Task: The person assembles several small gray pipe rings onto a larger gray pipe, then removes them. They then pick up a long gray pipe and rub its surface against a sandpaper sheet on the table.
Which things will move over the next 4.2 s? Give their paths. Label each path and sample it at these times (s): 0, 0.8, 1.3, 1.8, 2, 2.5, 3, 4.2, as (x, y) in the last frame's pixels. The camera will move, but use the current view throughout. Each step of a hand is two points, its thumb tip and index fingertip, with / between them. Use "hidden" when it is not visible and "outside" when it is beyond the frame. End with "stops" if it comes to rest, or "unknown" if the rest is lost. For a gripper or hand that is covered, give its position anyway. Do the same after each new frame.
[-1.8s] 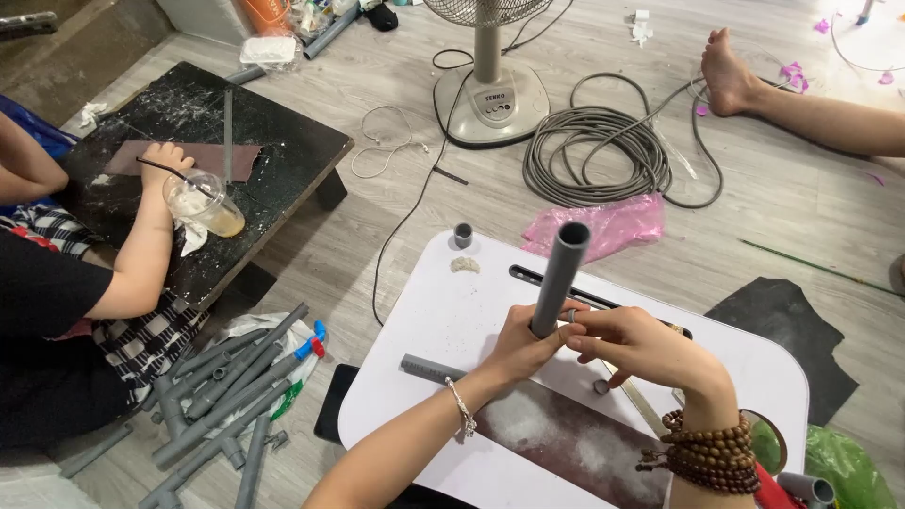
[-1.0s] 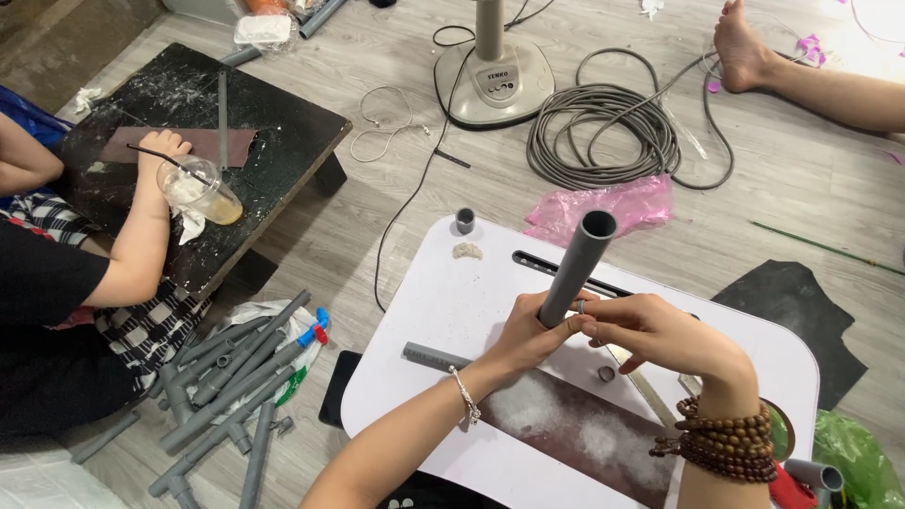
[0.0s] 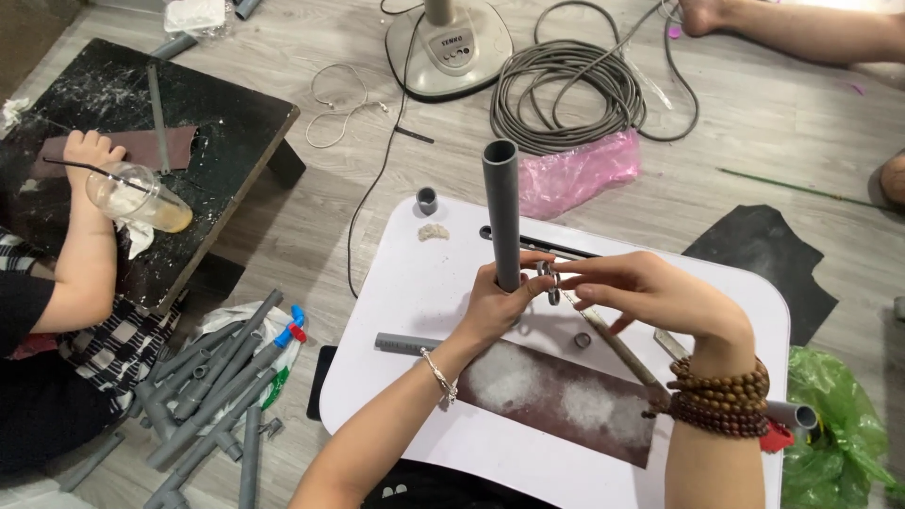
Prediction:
long gray PVC pipe: (503, 219) (517, 224) (535, 219) (535, 218) (547, 230) (556, 236) (550, 240) (567, 246)
cluster of five joined gray pipe rings: (549, 280) (560, 286) stops
left hand: (554, 279)/(553, 261) (569, 290)/(563, 264) (567, 300)/(556, 266) (571, 295)/(561, 261) (573, 298)/(562, 265) (573, 301)/(560, 268) (570, 300)/(559, 269) (572, 303)/(552, 284)
right hand: (577, 293)/(544, 272) (596, 278)/(575, 265) (581, 275)/(560, 276) (554, 284)/(532, 284) (559, 275)/(541, 289) (565, 280)/(547, 294) (558, 288)/(541, 304) (579, 288)/(552, 288)

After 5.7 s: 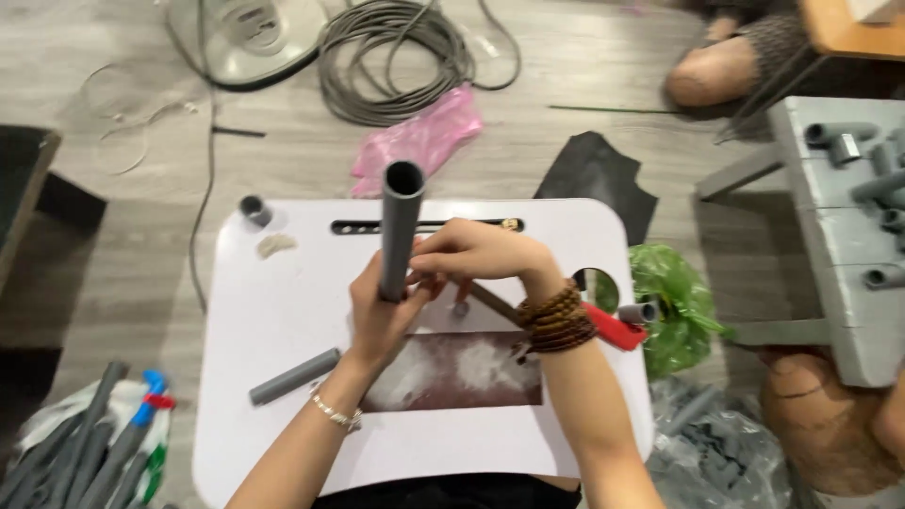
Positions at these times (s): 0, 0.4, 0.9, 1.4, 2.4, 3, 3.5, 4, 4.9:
long gray PVC pipe: (397, 233) (397, 219) (393, 203) (420, 207) (476, 235) (467, 231) (476, 238) (460, 246) (457, 260)
cluster of five joined gray pipe rings: (417, 279) (418, 267) (419, 255) (489, 149) (561, 173) (545, 170) (531, 174) (518, 185) (474, 242)
left hand: (440, 277)/(424, 244) (437, 271)/(419, 245) (435, 268)/(408, 243) (421, 266)/(406, 278) (425, 286)/(431, 262) (422, 281)/(428, 262) (425, 286)/(433, 263) (424, 278)/(426, 265) (441, 287)/(433, 277)
right hand: (409, 269)/(395, 276) (413, 266)/(401, 281) (440, 252)/(427, 253) (513, 159)/(506, 159) (581, 173)/(581, 140) (565, 180)/(564, 137) (547, 184)/(546, 168) (528, 208)/(530, 185) (484, 249)/(500, 209)

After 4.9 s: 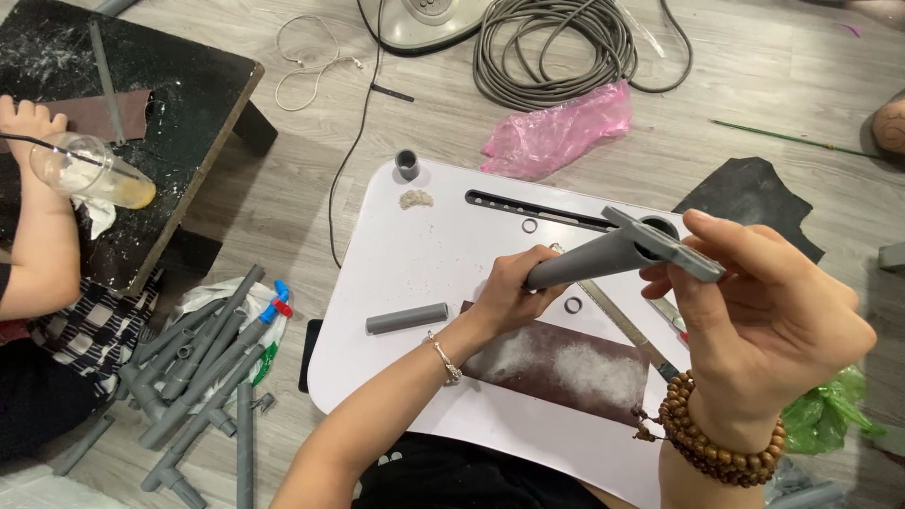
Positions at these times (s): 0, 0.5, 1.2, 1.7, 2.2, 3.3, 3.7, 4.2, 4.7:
long gray PVC pipe: (590, 259) (597, 261) (583, 269) (580, 267) (579, 265) (554, 252) (555, 251) (548, 252) (568, 258)
cluster of five joined gray pipe rings: (662, 243) (678, 220) (665, 263) (650, 264) (646, 261) (599, 223) (602, 220) (592, 220) (599, 226)
left hand: (564, 281)/(561, 270) (567, 282)/(562, 268) (565, 278)/(564, 269) (569, 279)/(562, 266) (569, 280)/(563, 264) (561, 272)/(541, 277) (561, 270)/(543, 275) (581, 279)/(572, 206) (552, 243)/(640, 174)
right hand: (674, 253)/(703, 215) (717, 241)/(703, 233) (724, 273)/(703, 284) (727, 278)/(686, 286) (641, 307)/(651, 261) (561, 265)/(603, 225) (561, 262)/(602, 217) (572, 275)/(599, 212) (586, 287)/(595, 223)

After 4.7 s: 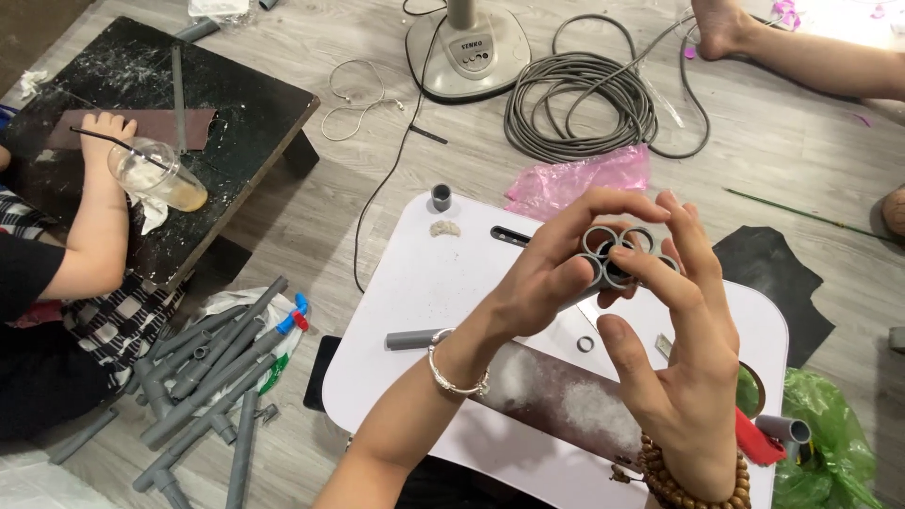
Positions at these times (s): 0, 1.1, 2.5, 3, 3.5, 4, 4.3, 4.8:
long gray PVC pipe: (594, 283) (603, 270) (610, 276) (605, 275) (607, 277) stops
cluster of five joined gray pipe rings: (622, 259) (628, 266) (635, 275) (644, 273) (625, 269) (624, 267) (627, 268) (635, 274)
left hand: (584, 265)/(659, 219) (593, 263)/(663, 239) (598, 274)/(670, 247) (621, 287)/(678, 238) (573, 280)/(672, 224) (578, 269)/(661, 241) (589, 267)/(663, 241) (597, 280)/(670, 246)
right hand: (606, 313)/(619, 257) (629, 342)/(711, 267) (651, 310)/(698, 275) (689, 300)/(694, 268) (670, 299)/(669, 273) (665, 298)/(670, 270) (666, 306)/(673, 274) (640, 370)/(697, 289)

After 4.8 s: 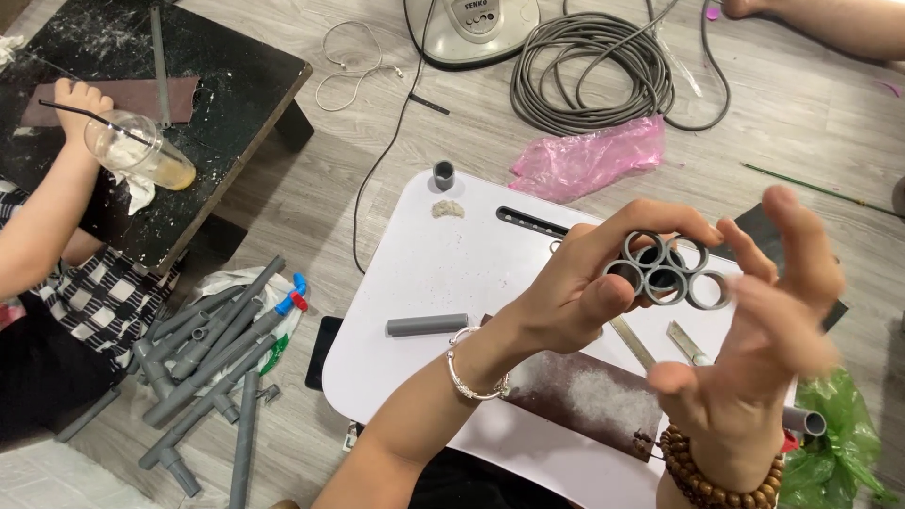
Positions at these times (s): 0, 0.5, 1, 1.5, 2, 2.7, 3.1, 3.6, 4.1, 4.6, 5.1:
long gray PVC pipe: (639, 277) (639, 275) (640, 277) (626, 265) (622, 260) (604, 254) (628, 274) (620, 268) (624, 275) (627, 279) (637, 288)
cluster of five joined gray pipe rings: (666, 273) (663, 272) (671, 279) (652, 260) (651, 256) (616, 243) (644, 267) (634, 257) (641, 266) (648, 272) (657, 282)
left hand: (625, 283)/(705, 239) (627, 287)/(701, 234) (630, 315)/(708, 233) (673, 294)/(684, 228) (668, 288)/(679, 221) (639, 269)/(651, 212) (663, 297)/(678, 236) (653, 288)/(668, 225) (661, 298)/(673, 235) (667, 307)/(681, 244) (684, 321)/(696, 254)
right hand: (670, 384)/(740, 293) (655, 375)/(661, 266) (680, 368)/(673, 270) (681, 380)/(701, 251) (668, 404)/(749, 275) (655, 375)/(765, 252) (676, 369)/(735, 249) (667, 362)/(710, 251) (674, 376)/(692, 251) (689, 397)/(659, 269) (675, 402)/(672, 276)

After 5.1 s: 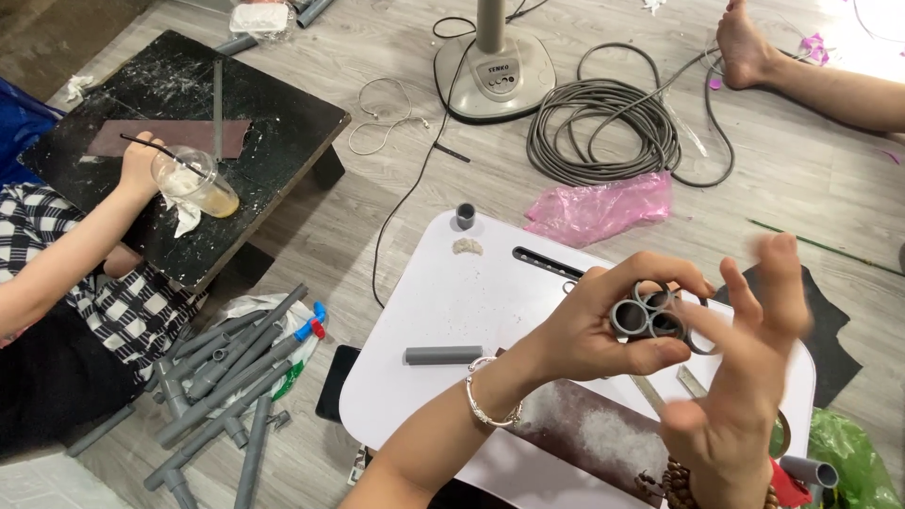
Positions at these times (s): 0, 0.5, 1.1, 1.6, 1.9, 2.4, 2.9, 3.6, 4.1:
long gray PVC pipe: (643, 320) (644, 318) (630, 303) (634, 308) stops
cluster of five joined gray pipe rings: (662, 315) (661, 311) (647, 299) (650, 302) (649, 306) (655, 311) (655, 307) (662, 307) (656, 300)
left hand: (686, 351)/(696, 291) (683, 344)/(690, 290) (669, 329)/(677, 273) (670, 333)/(677, 276) (671, 344)/(676, 287) (678, 344)/(683, 287) (672, 340)/(686, 278) (673, 346)/(689, 273) (672, 340)/(682, 265)
right hand: (678, 419)/(675, 309) (698, 435)/(769, 331) (683, 422)/(747, 315) (667, 402)/(690, 306) (665, 398)/(662, 301) (681, 431)/(757, 329) (677, 404)/(681, 294) (693, 407)/(718, 293) (682, 403)/(679, 295)

